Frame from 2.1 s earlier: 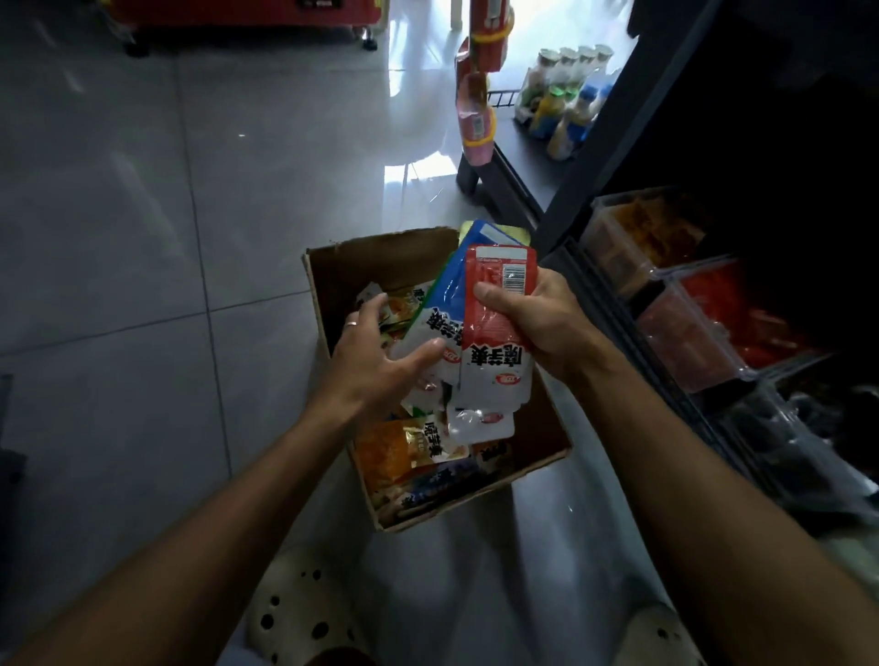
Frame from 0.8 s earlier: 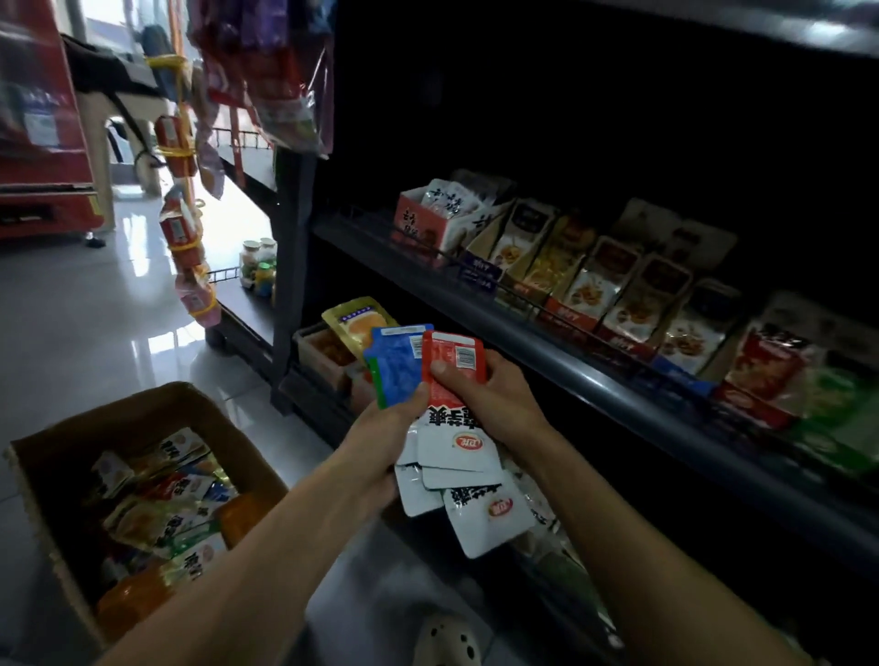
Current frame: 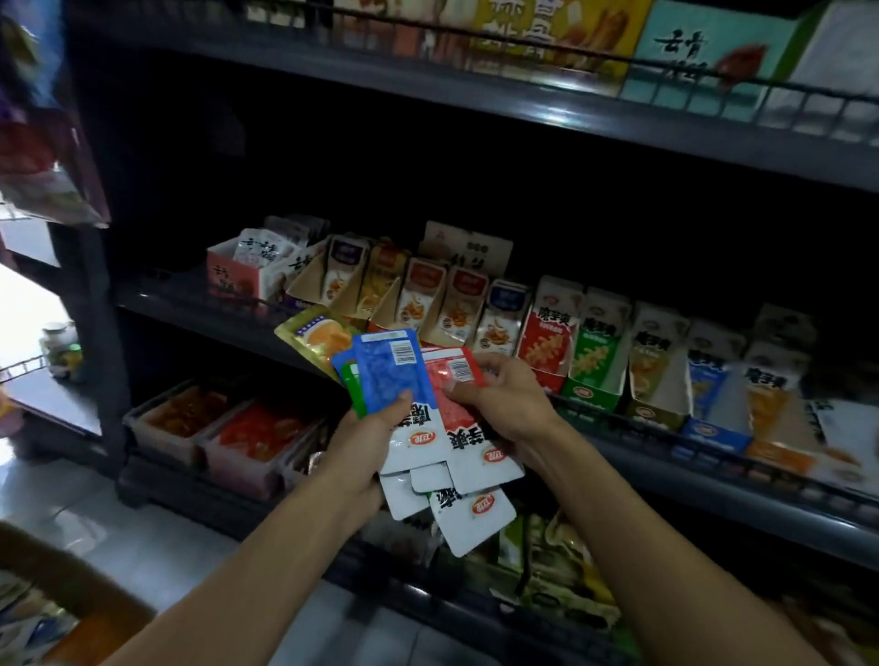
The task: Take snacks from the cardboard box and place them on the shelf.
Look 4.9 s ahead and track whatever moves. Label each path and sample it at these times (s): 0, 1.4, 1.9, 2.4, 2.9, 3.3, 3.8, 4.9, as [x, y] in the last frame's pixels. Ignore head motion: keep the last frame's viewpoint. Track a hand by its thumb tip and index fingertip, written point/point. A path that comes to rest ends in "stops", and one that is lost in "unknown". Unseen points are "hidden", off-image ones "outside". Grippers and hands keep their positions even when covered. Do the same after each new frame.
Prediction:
red snack packets: [467, 416] [474, 375] [483, 413] [516, 369] [609, 333] [556, 326] [547, 333] [557, 324]
green snack packets: [442, 481] [451, 441] [458, 460] [508, 424] [523, 401] [518, 395] [514, 403] [509, 386]
blue snack packets: [400, 398] [389, 398] [395, 378] [424, 369] [457, 364] [460, 349] [458, 357] [428, 355]
yellow snack packets: [323, 341] [304, 348] [319, 326] [344, 337] [377, 324] [389, 304] [391, 316] [368, 311]
left hand: [410, 393]/[415, 387] [406, 392]/[400, 382] [427, 374]/[418, 363] [463, 369]/[460, 364] [480, 358]/[468, 351] [479, 346]/[471, 341] [477, 356]/[471, 351] [452, 348]/[471, 354]
right hand: [445, 385]/[453, 368] [490, 404]/[483, 395] [495, 425]/[490, 421] [546, 363]/[550, 372] [633, 328]/[639, 325] [566, 309]/[581, 286] [563, 320]/[573, 292] [520, 400]/[526, 404]

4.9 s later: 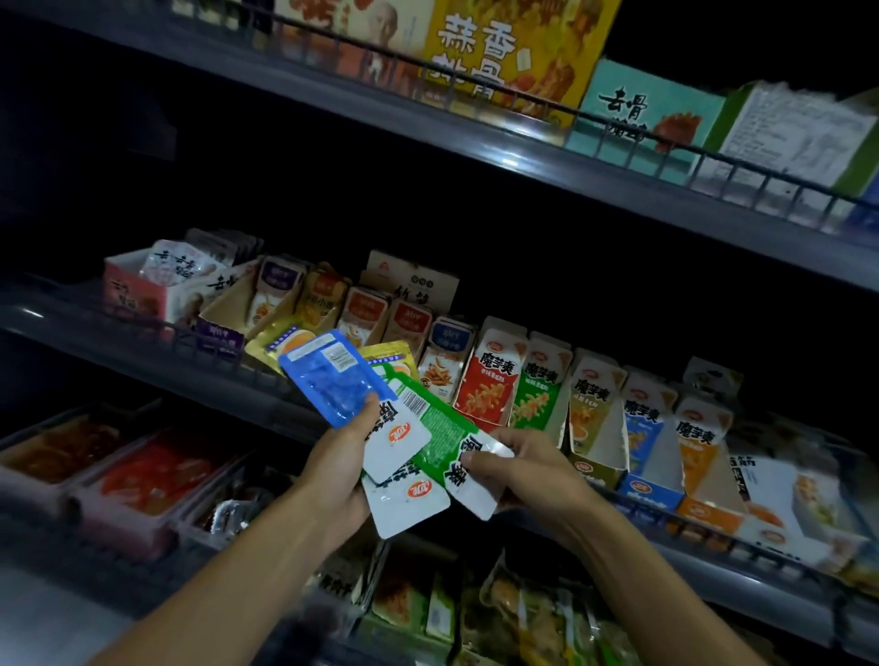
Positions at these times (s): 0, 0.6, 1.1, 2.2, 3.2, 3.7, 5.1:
green snack packets: [442, 439] [462, 430] [444, 442] [470, 440] [515, 428] [615, 396] [540, 390]
blue snack packets: [353, 401] [350, 403] [341, 404] [343, 389] [413, 404] [447, 406] [456, 417]
yellow snack packets: [286, 347] [273, 343] [275, 340] [267, 351] [343, 360] [494, 409] [501, 421]
left hand: [381, 394]/[403, 401] [380, 396]/[397, 399] [376, 406]/[392, 402] [379, 398]/[389, 390] [454, 416]/[458, 403] [474, 400]/[475, 390] [478, 417]/[484, 406]
right hand: [453, 456]/[460, 460] [478, 454]/[476, 439] [470, 462]/[468, 421] [516, 431]/[512, 448] [551, 424]/[556, 420] [643, 392]/[645, 385] [552, 367]/[565, 351]

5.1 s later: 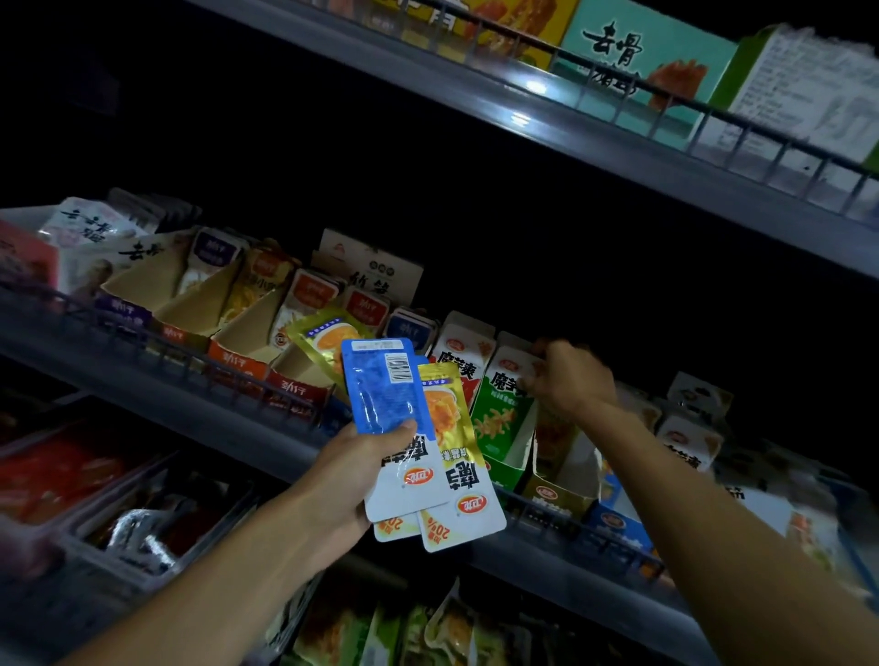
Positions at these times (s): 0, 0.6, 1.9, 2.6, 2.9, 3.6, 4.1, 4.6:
blue snack packets: [391, 426] [406, 451] [409, 449] [500, 395] [393, 424] [350, 449] [381, 442] [427, 421]
yellow snack packets: [446, 433] [447, 526] [372, 556] [288, 440] [289, 420] [271, 411] [302, 418] [323, 401]
left hand: [418, 427]/[428, 414] [429, 480]/[432, 453] [362, 546]/[381, 500] [276, 440]/[286, 419] [318, 428]/[314, 404] [278, 419]/[285, 401] [316, 416]/[316, 396] [324, 385]/[321, 362]
right hand: [520, 373]/[537, 356] [442, 403]/[468, 377] [439, 423]/[435, 419] [515, 415]/[515, 414] [432, 426]/[431, 431] [417, 477]/[399, 441] [425, 431]/[424, 445] [429, 437]/[432, 444]

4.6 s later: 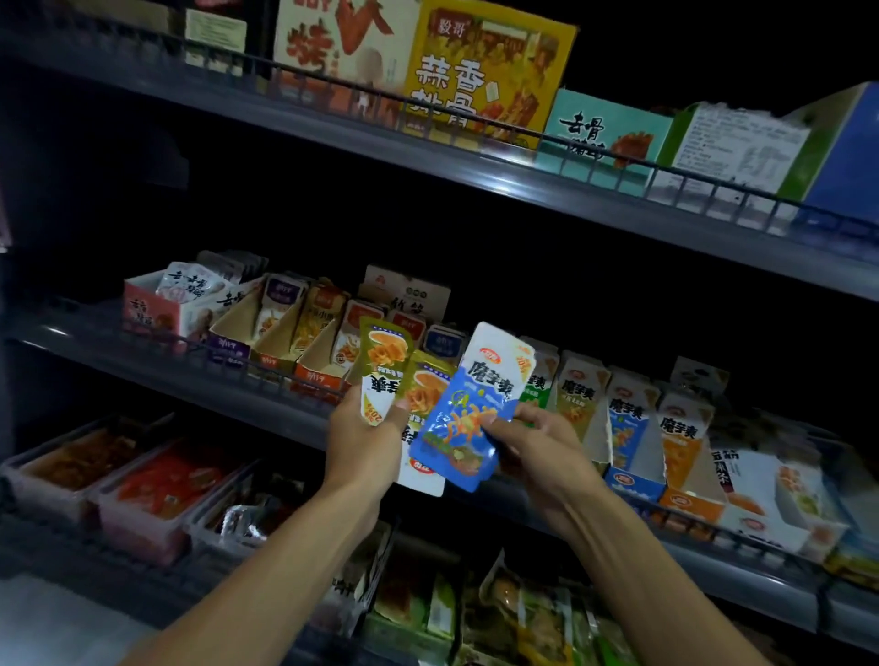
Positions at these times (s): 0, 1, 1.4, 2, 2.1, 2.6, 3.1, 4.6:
blue snack packets: [474, 406] [682, 408] [658, 409] [629, 431] [628, 433] [627, 425] [631, 431] [631, 431]
yellow snack packets: [401, 398] [538, 423] [569, 422] [588, 436] [590, 439] [571, 444] [573, 440] [588, 447]
left hand: [401, 387]/[396, 371] [530, 434]/[519, 404] [560, 429]/[544, 399] [581, 439]/[572, 419] [583, 443]/[575, 424] [564, 451]/[557, 429] [561, 448]/[553, 424] [568, 480]/[564, 455]
right hand: [477, 418]/[480, 422] [720, 405]/[722, 402] [680, 391]/[688, 372] [636, 429]/[644, 411] [632, 431]/[647, 414] [640, 408]/[652, 384] [600, 399]/[609, 374] [605, 421]/[619, 378]

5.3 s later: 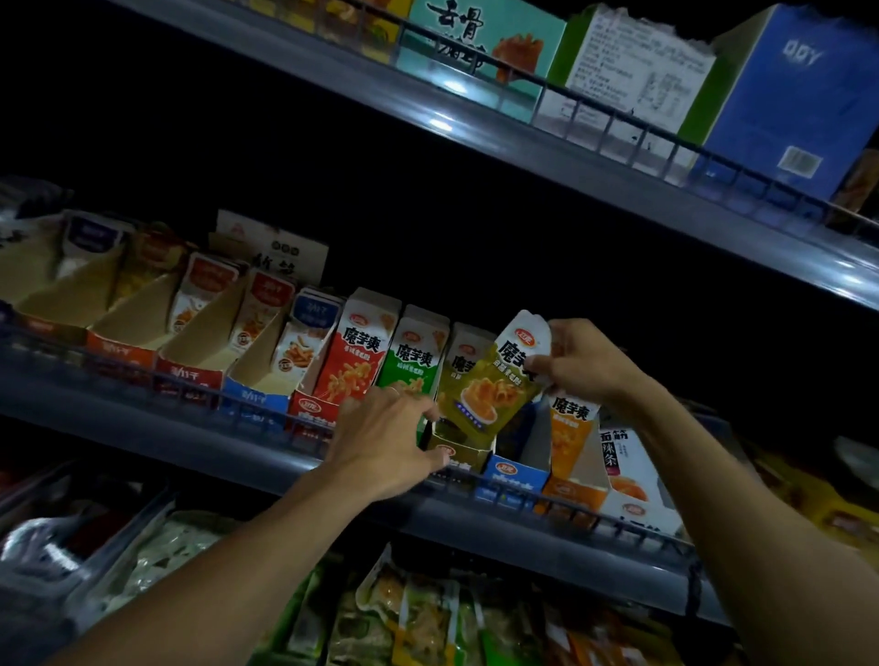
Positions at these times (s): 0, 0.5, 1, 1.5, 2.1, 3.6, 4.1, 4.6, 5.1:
yellow snack packets: [497, 380] [466, 396] [466, 388] [463, 385] [468, 376] stops
left hand: [453, 452]/[440, 408] [454, 447]/[450, 417] [452, 445]/[447, 419] [453, 427]/[446, 405] [249, 505]/[219, 497] unknown
right hand: [522, 356]/[521, 343] [472, 387]/[485, 343] [471, 365]/[480, 333] [474, 350]/[486, 324] [291, 397]/[303, 376] outside outside outside outside

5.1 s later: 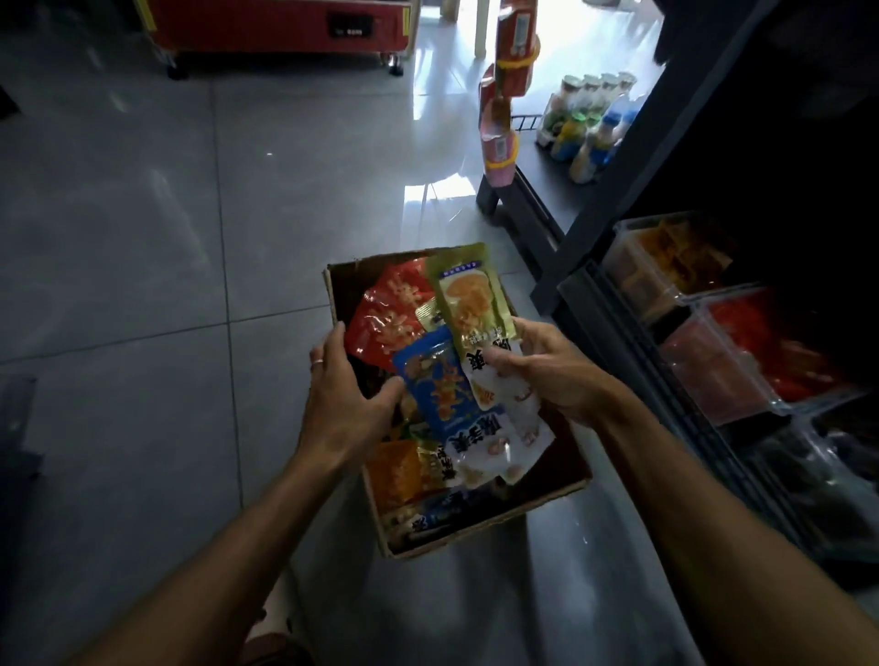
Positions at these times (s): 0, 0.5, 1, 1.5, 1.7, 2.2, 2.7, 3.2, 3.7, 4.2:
bunch of red and yellow snack packets: [456, 330] [486, 353] [488, 415] [346, 629] outside outside [464, 662] hidden hidden hidden
single blue snack packet: [450, 401] outside outside outside outside outside [706, 642] hidden hidden hidden
left hand: [408, 369]/[346, 317] [500, 362]/[496, 361] [501, 445]/[493, 422] [359, 659]/[357, 629] outside outside outside unknown
right hand: [483, 348]/[474, 336] [511, 381]/[500, 366] [514, 470]/[505, 457] [454, 631]/[463, 628] outside outside [692, 633]/[689, 621] unknown

